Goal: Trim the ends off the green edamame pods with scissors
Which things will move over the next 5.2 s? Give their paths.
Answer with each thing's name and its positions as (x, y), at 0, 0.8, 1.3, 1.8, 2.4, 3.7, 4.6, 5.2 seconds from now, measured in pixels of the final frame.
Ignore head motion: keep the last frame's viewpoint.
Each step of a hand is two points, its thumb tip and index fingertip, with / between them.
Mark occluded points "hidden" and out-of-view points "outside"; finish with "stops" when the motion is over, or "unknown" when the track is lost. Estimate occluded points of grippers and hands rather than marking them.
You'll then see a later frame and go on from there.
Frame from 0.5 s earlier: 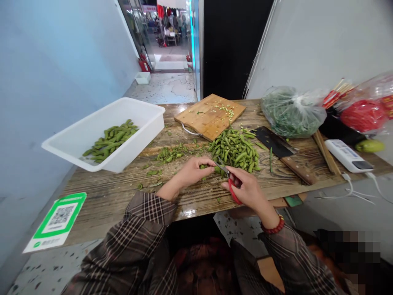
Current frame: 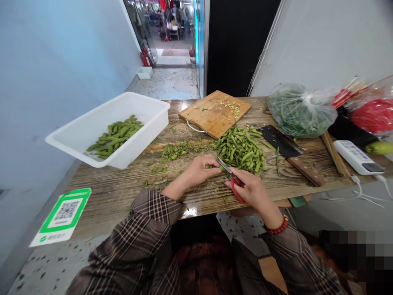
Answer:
red-handled scissors: (232, 177) (229, 174) (227, 175) (234, 175) (244, 173) (251, 172) (241, 174) (219, 175)
green edamame pod: (218, 167) (219, 164) (219, 166) (214, 157) hidden hidden hidden hidden
left hand: (224, 171)/(223, 173) (219, 163)/(214, 161) (221, 164)/(215, 163) (214, 154)/(212, 157) (223, 166)/(219, 165) (211, 166)/(212, 167) (206, 160)/(205, 162) (212, 168)/(213, 169)
right hand: (228, 183)/(227, 169) (223, 180)/(225, 163) (220, 178)/(223, 162) (229, 178)/(230, 165) (236, 175)/(239, 162) (243, 172)/(245, 161) (234, 176)/(237, 164) (212, 183)/(214, 166)

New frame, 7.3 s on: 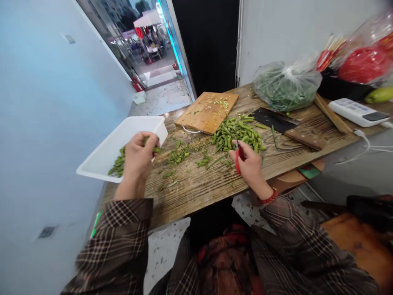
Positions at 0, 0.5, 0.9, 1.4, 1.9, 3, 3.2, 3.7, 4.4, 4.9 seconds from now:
red-handled scissors: (238, 153) (253, 147) (248, 155) (242, 164) (240, 165) (239, 165) (239, 165) (238, 165) (244, 158) (242, 159)
green edamame pod: hidden hidden hidden hidden hidden hidden hidden hidden (219, 141) (222, 148)
left hand: (157, 136)/(156, 139) (189, 153)/(192, 149) (225, 167)/(229, 168) (227, 155)/(225, 153) (230, 159)/(230, 158) (225, 156)/(221, 154) (229, 159)/(225, 157) (229, 160)/(224, 158) (223, 140)/(216, 144) (221, 151)/(217, 152)
right hand: (230, 152)/(232, 142) (246, 145)/(245, 139) unknown

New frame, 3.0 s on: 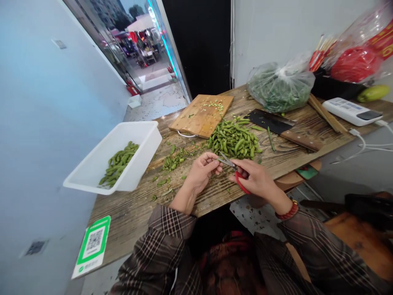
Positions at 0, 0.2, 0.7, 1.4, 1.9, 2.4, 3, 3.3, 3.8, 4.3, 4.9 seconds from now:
red-handled scissors: (237, 170) (237, 171) (235, 170) (241, 163) (239, 164) (238, 168) (235, 170) (234, 171) (237, 169) (237, 170) (243, 161)
green edamame pod: hidden hidden hidden (216, 145) (218, 153) (218, 161) (220, 164) (218, 165) (217, 159) (223, 165) (205, 159)
left hand: (222, 162)/(218, 160) (226, 165)/(222, 163) (226, 166)/(221, 164) (219, 144)/(213, 148) (218, 157)/(214, 157) (223, 164)/(220, 164) (226, 167)/(223, 170) (225, 170)/(222, 170) (219, 162)/(216, 161) (225, 166)/(220, 165) (210, 146)/(209, 152)
right hand: (231, 179)/(230, 162) (231, 179)/(230, 163) (232, 177)/(229, 162) (235, 169)/(235, 156) (234, 171)/(234, 157) (231, 175)/(231, 161) (231, 177)/(229, 164) (232, 178)/(228, 165) (231, 176)/(230, 161) (231, 177)/(231, 162) (237, 168)/(238, 155)

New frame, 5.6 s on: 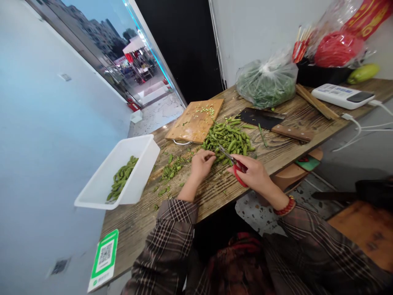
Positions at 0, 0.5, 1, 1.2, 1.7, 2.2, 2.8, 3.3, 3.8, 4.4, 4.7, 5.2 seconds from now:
red-handled scissors: (234, 163) (231, 169) (229, 170) (228, 170) (232, 168) (231, 169) (233, 165) (232, 165) (232, 168) stops
green edamame pod: (212, 156) (213, 163) (212, 165) (211, 164) (214, 161) (216, 164) (205, 166) hidden hidden hidden hidden hidden
left hand: (215, 158)/(216, 157) (219, 164)/(219, 163) (220, 167)/(220, 168) (218, 166)/(216, 167) (214, 162)/(212, 162) (216, 163)/(213, 163) (208, 157)/(208, 161) (215, 165)/(215, 164) (218, 167)/(217, 165) (218, 166)/(216, 166) (210, 161)/(208, 160) (218, 165)/(216, 165)
right hand: (229, 170)/(229, 157) (226, 177)/(224, 163) (226, 178)/(223, 165) (226, 178)/(223, 165) (226, 177)/(225, 162) (227, 177)/(225, 163) (229, 172)/(228, 159) (228, 173)/(227, 159) (226, 176)/(225, 162) stops

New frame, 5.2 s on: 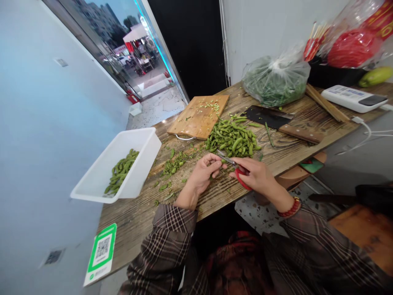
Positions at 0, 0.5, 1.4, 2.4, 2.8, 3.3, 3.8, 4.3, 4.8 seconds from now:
red-handled scissors: (236, 166) (246, 158) (237, 164) (236, 165) (238, 165) (236, 165) (242, 160) (241, 160) (238, 163)
green edamame pod: hidden (219, 155) (218, 159) (219, 154) (226, 161) (220, 157) (117, 152) hidden hidden
left hand: (224, 162)/(220, 162) (222, 156)/(222, 156) (223, 162)/(224, 162) (219, 156)/(215, 155) (227, 161)/(222, 160) (220, 156)/(218, 156) (131, 154)/(127, 150) (213, 155)/(216, 152) (220, 158)/(218, 155)
right hand: (231, 175)/(230, 162) (239, 162)/(239, 150) (231, 173)/(230, 158) (230, 174)/(230, 158) (232, 174)/(232, 158) (232, 173)/(230, 159) (236, 167)/(236, 154) (237, 166)/(237, 153) (233, 172)/(232, 157)

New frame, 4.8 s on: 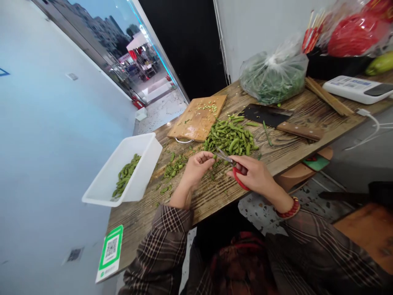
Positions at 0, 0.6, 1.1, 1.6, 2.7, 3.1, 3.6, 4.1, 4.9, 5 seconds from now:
red-handled scissors: (233, 165) (232, 168) (232, 169) (232, 167) (242, 159) (235, 163) (232, 166) (234, 164) (233, 167) (233, 166)
green edamame pod: hidden hidden hidden hidden hidden (214, 154) (216, 161) (211, 157) (219, 163) (218, 162)
left hand: (216, 160)/(214, 158) (221, 166)/(223, 165) (219, 167)/(217, 166) (213, 161)/(206, 158) (227, 165)/(226, 162) (215, 157)/(214, 155) (222, 163)/(221, 163) (217, 160)/(215, 160) (221, 163)/(217, 162) (220, 162)/(216, 161)
right hand: (228, 174)/(228, 159) (227, 177)/(226, 162) (227, 176)/(226, 163) (227, 176)/(227, 160) (235, 163)/(236, 151) (228, 172)/(228, 157) (227, 176)/(226, 161) stops

